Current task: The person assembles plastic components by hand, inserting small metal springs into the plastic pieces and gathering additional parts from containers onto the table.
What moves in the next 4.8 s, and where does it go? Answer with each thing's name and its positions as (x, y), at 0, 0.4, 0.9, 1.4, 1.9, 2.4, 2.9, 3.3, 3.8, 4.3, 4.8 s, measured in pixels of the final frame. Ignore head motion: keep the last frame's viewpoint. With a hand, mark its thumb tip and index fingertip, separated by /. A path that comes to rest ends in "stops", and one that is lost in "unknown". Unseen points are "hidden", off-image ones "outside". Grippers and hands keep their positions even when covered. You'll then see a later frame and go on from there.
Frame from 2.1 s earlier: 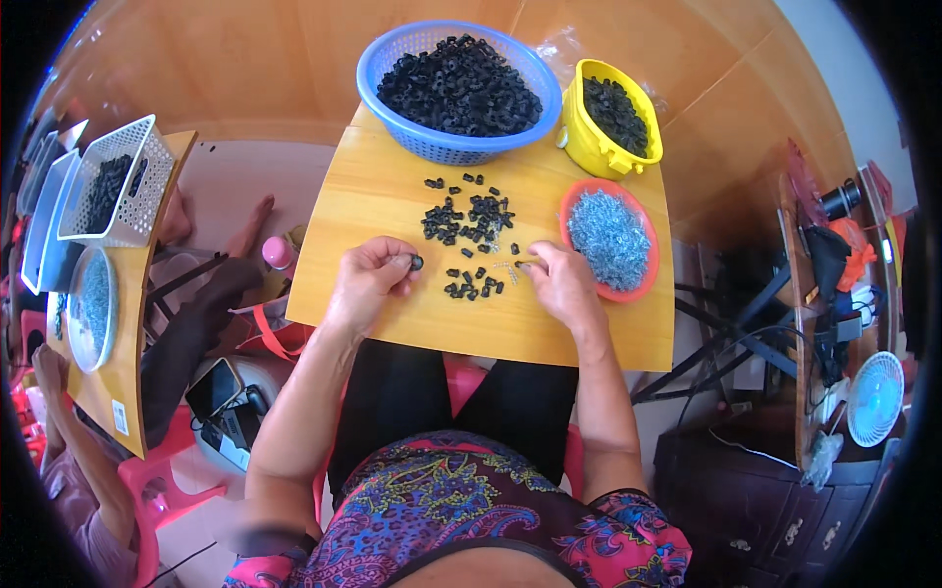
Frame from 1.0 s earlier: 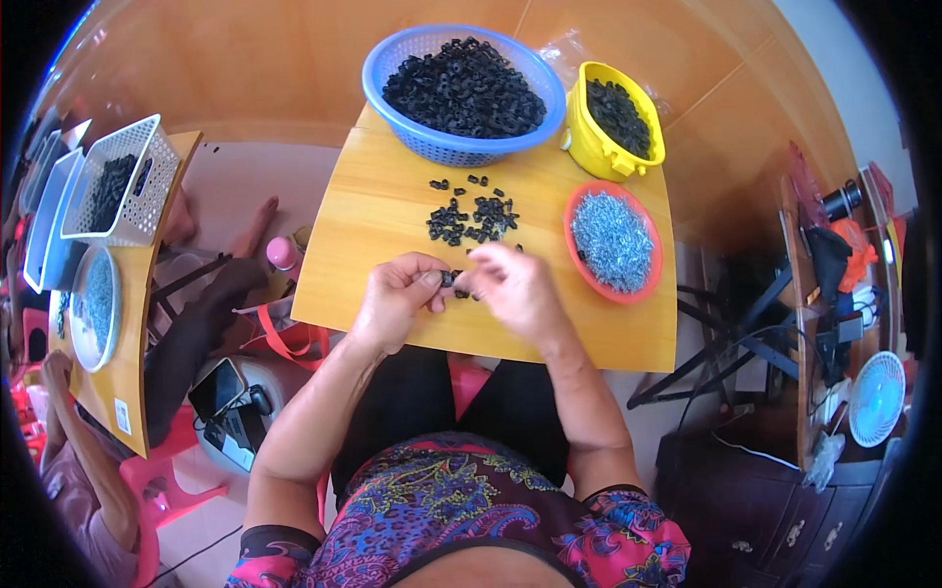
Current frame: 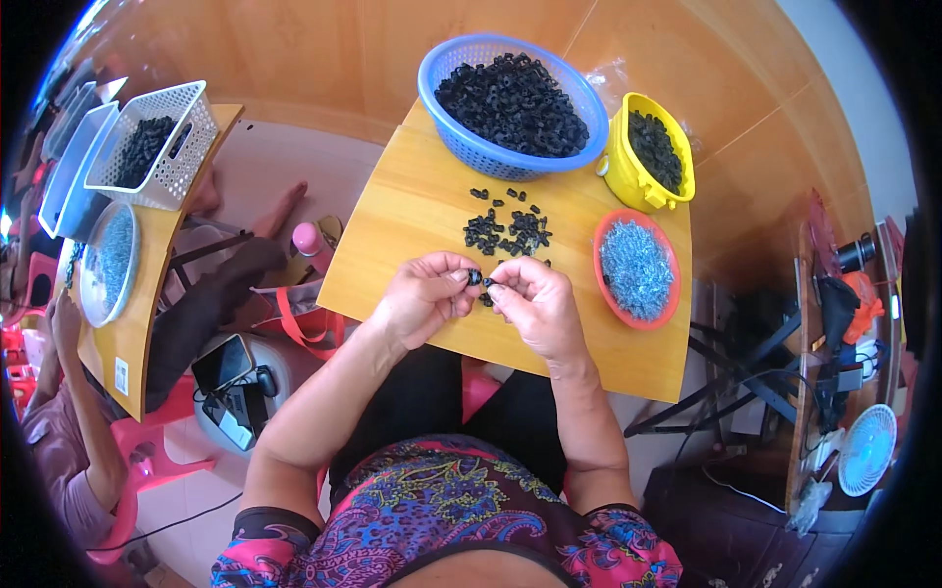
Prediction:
small black plastic piece: hidden hidden hidden hidden hidden hidden hidden hidden hidden (522, 228) (481, 289)
small metal spring: hidden hidden hidden hidden hidden hidden hidden hidden hidden (546, 269) (514, 293)
left hand: (465, 274)/(475, 269) (473, 283)/(481, 278) (477, 287)/(484, 284) (481, 291)/(484, 268) (487, 339)/(483, 336) (482, 313)/(491, 295) (454, 267)/(454, 254) (484, 238)/(489, 228) (506, 224)/(515, 215) (521, 240)/(526, 227) (481, 297)/(484, 277)
right hand: (493, 292)/(494, 284) (490, 291)/(489, 287) (492, 296)/(493, 289) (529, 279)/(528, 275) (581, 234)/(578, 230) (559, 275)/(560, 270) (541, 287)/(541, 282) (551, 279)/(557, 273) (542, 281)/(549, 274) (546, 274)/(545, 266) (521, 301)/(521, 294)

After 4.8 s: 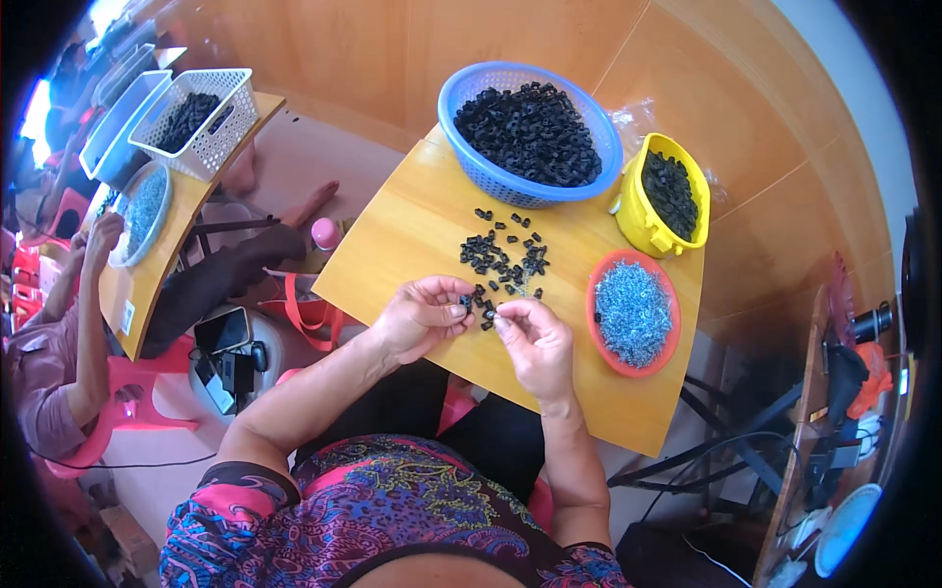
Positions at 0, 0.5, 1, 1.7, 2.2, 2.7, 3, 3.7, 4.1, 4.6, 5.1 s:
small black plastic piece: (465, 303) (460, 311) (455, 301) (453, 301) (465, 320) (467, 322) (468, 325) (469, 326) (467, 324) (471, 335) (475, 332)
small metal spring: (496, 312) (469, 314) hidden hidden hidden hidden hidden hidden hidden hidden hidden
left hand: (463, 311)/(470, 292) (460, 320)/(468, 305) (459, 315)/(461, 300) (454, 310)/(455, 296) (465, 326)/(472, 315) (467, 327)/(476, 314) (468, 331)/(473, 318) (469, 329)/(477, 322) (466, 326)/(473, 321) (469, 336)/(476, 332) (472, 340)/(481, 326)
right hand: (501, 321)/(502, 314) (474, 317)/(474, 313) (539, 303)/(544, 305) (528, 274)/(525, 266) (511, 322)/(507, 313) (491, 319)/(492, 315) (479, 325)/(482, 321) (482, 331)/(480, 327) (481, 332)/(478, 324) (482, 340)/(482, 329) (489, 337)/(488, 329)

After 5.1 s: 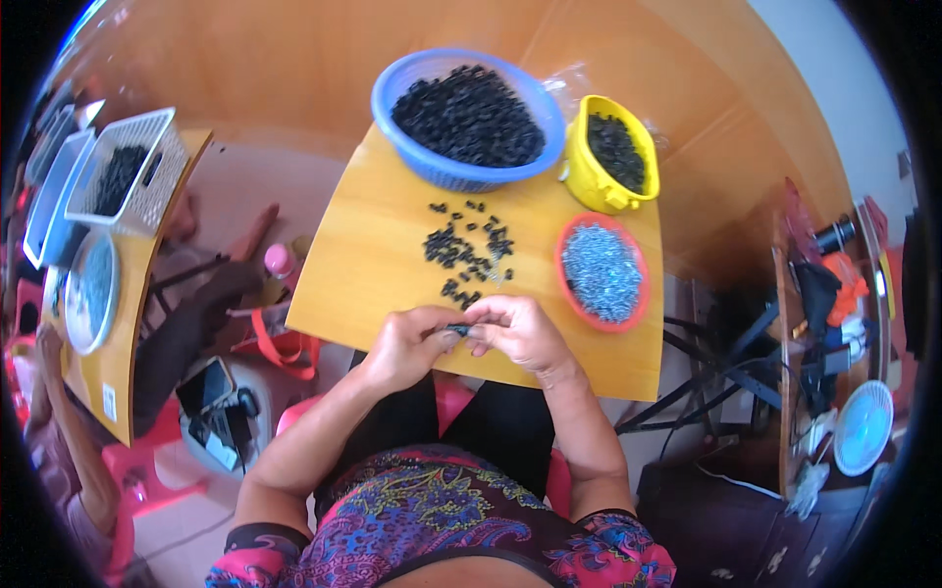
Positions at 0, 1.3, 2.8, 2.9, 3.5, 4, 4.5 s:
handful of black plastic pieces: hidden (462, 111) (500, 105) (503, 105) (441, 216) (440, 221) (447, 224)
left hand: (458, 336)/(464, 320) (451, 82)/(435, 101) (497, 75)/(501, 77) (499, 75)/(505, 77) (433, 204)/(436, 196) (430, 205)/(435, 199) (446, 213)/(448, 205)
right hand: (475, 330)/(471, 322) (485, 104)/(510, 92) (522, 83)/(514, 81) (525, 86)/(517, 82) (458, 208)/(459, 196) stops

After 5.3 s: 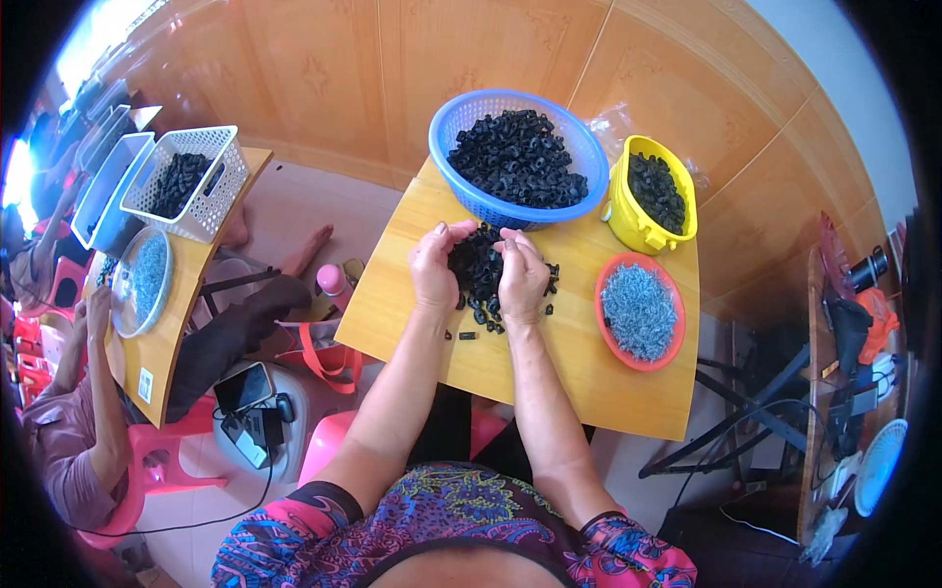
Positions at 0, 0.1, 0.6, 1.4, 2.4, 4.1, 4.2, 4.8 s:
handful of black plastic pieces: hidden hidden hidden hidden (513, 164) (481, 295) (481, 296) hidden
left hand: (445, 230)/(467, 232) (437, 231)/(467, 230) (433, 236)/(453, 234) (445, 228)/(462, 229) (533, 159)/(514, 160) (482, 286)/(490, 268) (480, 285)/(488, 267) (427, 237)/(435, 222)
right hand: (511, 245)/(502, 245) (512, 245)/(502, 250) (512, 242)/(509, 248) (462, 338)/(449, 329) (463, 339)/(459, 330) (501, 307)/(504, 288) (501, 309)/(502, 291) (465, 340)/(460, 324)

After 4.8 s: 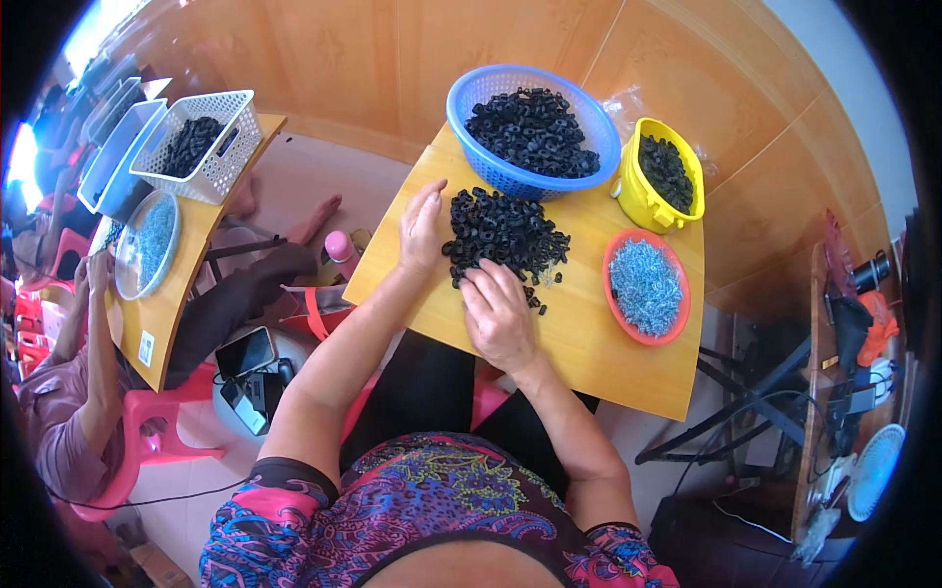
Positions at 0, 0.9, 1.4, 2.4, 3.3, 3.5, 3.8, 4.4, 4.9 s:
small black plastic piece: hidden hidden hidden hidden (463, 266) (469, 267) (484, 281) (500, 300) (500, 301)
left hand: (442, 200)/(450, 187) (446, 202)/(462, 198) (464, 227)/(467, 209) (460, 244)/(460, 237) (466, 270)/(466, 260) (469, 275)/(470, 263) (482, 286)/(487, 270) (496, 308)/(503, 294) (498, 309)/(503, 296)
right hand: (475, 302)/(471, 285) (540, 286)/(544, 277) (551, 280)/(551, 274) (557, 284)/(559, 274) (575, 286)/(577, 270) (579, 282)/(573, 269) (580, 285)/(574, 279) (517, 302)/(514, 295) (582, 300)/(582, 292)

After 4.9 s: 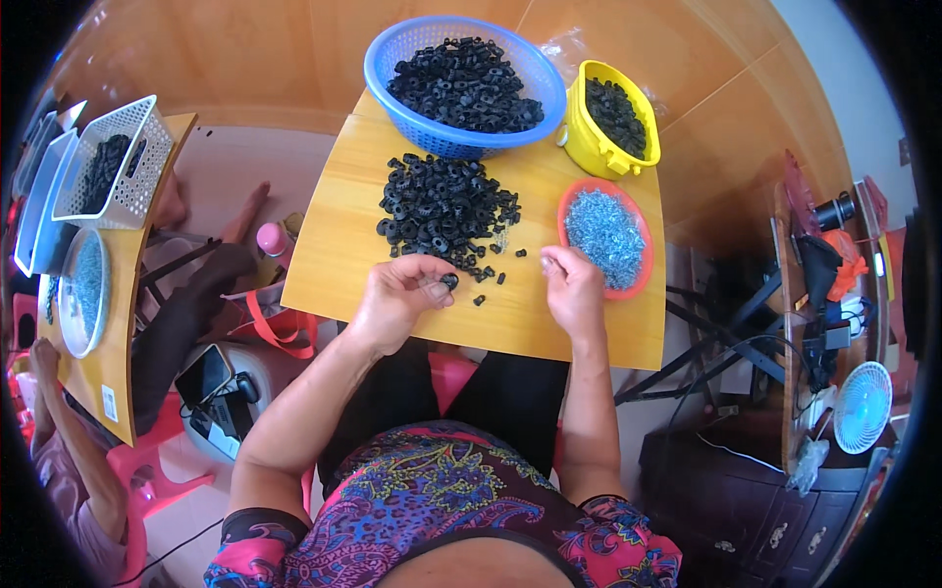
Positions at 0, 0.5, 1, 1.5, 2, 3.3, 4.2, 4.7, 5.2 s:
small black plastic piece: (449, 281) (451, 282) (459, 290) (453, 294) (460, 299) hidden hidden hidden hidden
small black plastic piece: hidden hidden hidden hidden hidden hidden hidden (437, 253) (445, 278)
left hand: (449, 289)/(452, 274) (447, 284)/(451, 275) (452, 293)/(459, 282) (451, 294)/(456, 288) (458, 301)/(461, 300) (454, 311)/(471, 289) (429, 263)/(430, 255) (435, 261)/(440, 250) (444, 290)/(454, 274)
right hand: (539, 263)/(537, 254) (507, 268)/(504, 259) (475, 294)/(471, 289) (468, 297)/(465, 292) (463, 304)/(469, 297) (511, 254)/(510, 242) (524, 255)/(522, 246) (504, 267)/(500, 257) (460, 289)/(459, 280)

